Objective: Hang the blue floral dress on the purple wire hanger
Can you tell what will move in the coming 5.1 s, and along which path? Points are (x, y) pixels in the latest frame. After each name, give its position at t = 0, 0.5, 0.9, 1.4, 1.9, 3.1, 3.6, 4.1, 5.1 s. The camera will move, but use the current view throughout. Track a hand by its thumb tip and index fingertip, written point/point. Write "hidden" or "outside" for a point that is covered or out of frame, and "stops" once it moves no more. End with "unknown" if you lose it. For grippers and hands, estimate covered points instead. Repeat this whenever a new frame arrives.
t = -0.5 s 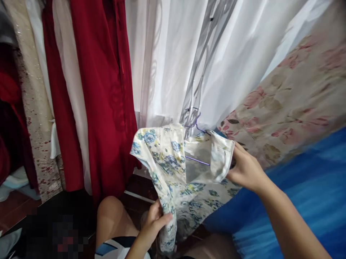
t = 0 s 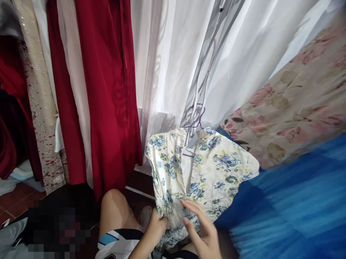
blue floral dress: (192, 183) (184, 179) (183, 186) (192, 181) (186, 175) (187, 170) (203, 198) (203, 238) outside
left hand: (169, 219)/(170, 207) (175, 229)/(173, 217) (159, 210)/(153, 197) (182, 208)/(186, 212) (192, 206)/(196, 202) (150, 120)/(150, 123) (179, 171)/(176, 176) (211, 227)/(212, 219) (151, 210)/(145, 208)
right hand: (186, 222)/(181, 207) (188, 196)/(190, 200) (188, 200)/(187, 214) (194, 186)/(190, 194) (202, 138)/(198, 143) (196, 166)/(196, 175) (223, 198)/(217, 206) (210, 211)/(186, 208) unknown

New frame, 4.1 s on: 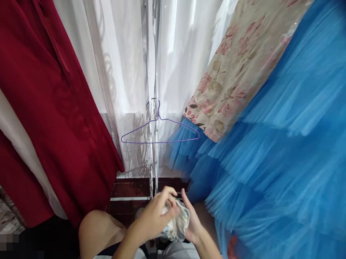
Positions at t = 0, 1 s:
blue floral dress: (176, 219) (184, 244)
left hand: (179, 208)/(180, 200) (123, 216)/(118, 218)

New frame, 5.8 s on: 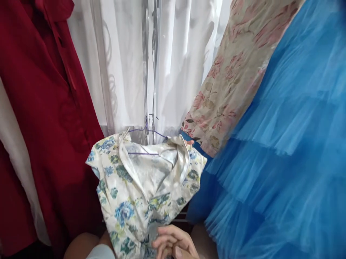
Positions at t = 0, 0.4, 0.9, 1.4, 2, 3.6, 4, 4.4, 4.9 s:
blue floral dress: hidden hidden (145, 200) (145, 197) (146, 190) (141, 178) (148, 202) outside (169, 237)
right hand: (176, 250)/(160, 231) (160, 239)/(151, 237) (151, 206)/(153, 216) (153, 211)/(157, 221) (148, 201)/(152, 212) (141, 175)/(144, 180) (157, 199)/(154, 200) (164, 256)/(153, 236) (188, 223)/(191, 222)

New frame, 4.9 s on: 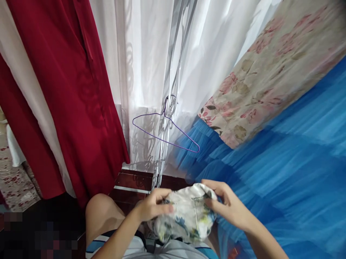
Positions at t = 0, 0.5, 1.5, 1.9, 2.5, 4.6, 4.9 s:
blue floral dress: (184, 214) (211, 203) (164, 170) (161, 157) (170, 168) (162, 175) (162, 170)
left hand: (177, 216)/(172, 214) (162, 201)/(154, 202) (128, 144)/(134, 143) (140, 119)/(144, 117) (144, 125)/(146, 125) (152, 200)/(153, 189) (159, 206)/(161, 195)

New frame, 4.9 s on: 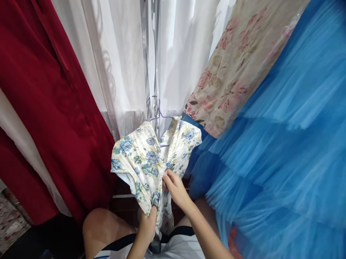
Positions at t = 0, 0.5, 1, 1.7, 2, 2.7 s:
blue floral dress: (154, 169) (158, 171) (154, 169) (153, 170) (156, 169) (166, 171)
left hand: (156, 205)/(157, 194) (161, 200)/(161, 192) (161, 198)/(165, 198) (126, 116)/(128, 120) unknown
right hand: (163, 175)/(165, 184) (165, 196)/(167, 203) (161, 125)/(162, 129) (154, 145)/(159, 149) (157, 160)/(162, 165) (151, 170)/(156, 174)

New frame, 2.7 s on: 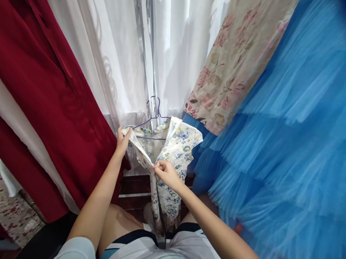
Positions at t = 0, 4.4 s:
blue floral dress: (168, 169) (157, 163)
left hand: (127, 131)/(126, 130) (115, 129)/(113, 122)
right hand: (152, 168)/(157, 172) (202, 126)/(190, 121)

